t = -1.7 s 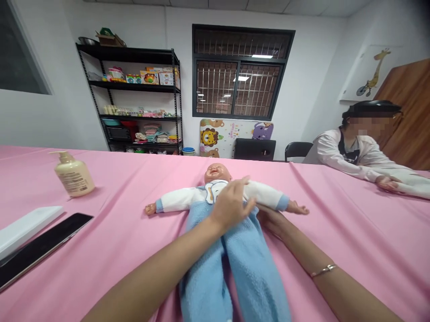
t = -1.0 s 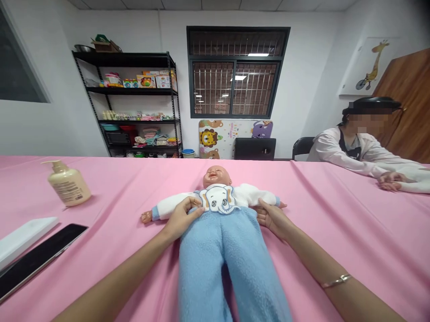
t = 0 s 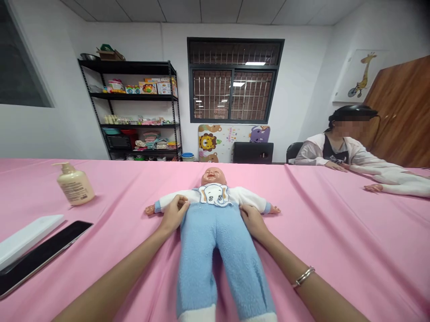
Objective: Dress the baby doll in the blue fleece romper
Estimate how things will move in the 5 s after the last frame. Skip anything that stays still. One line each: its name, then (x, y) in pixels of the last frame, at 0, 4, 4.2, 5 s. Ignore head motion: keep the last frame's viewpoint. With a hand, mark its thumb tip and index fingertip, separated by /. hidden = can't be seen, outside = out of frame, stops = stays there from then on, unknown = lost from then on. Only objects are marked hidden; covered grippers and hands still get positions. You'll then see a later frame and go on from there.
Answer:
baby doll in white top: (214, 199) (203, 182) (214, 182) (213, 194)
blue fleece romper: (216, 236) (208, 231) (224, 234) (216, 229)
right hand: (242, 211)/(239, 215) (213, 173)/(219, 165) (211, 177)/(221, 153) unknown

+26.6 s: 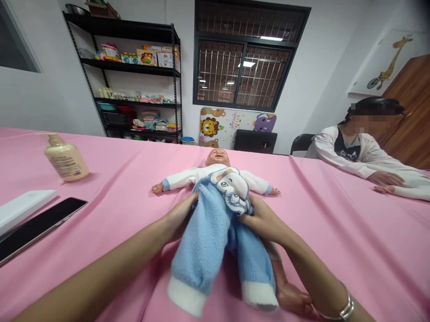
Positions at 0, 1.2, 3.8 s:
baby doll in white top: (216, 174) (216, 174) (222, 183)
blue fleece romper: (219, 225) (225, 231) (228, 258)
right hand: (239, 215)/(228, 198) (226, 208)/(221, 190) (225, 207)/(242, 178)

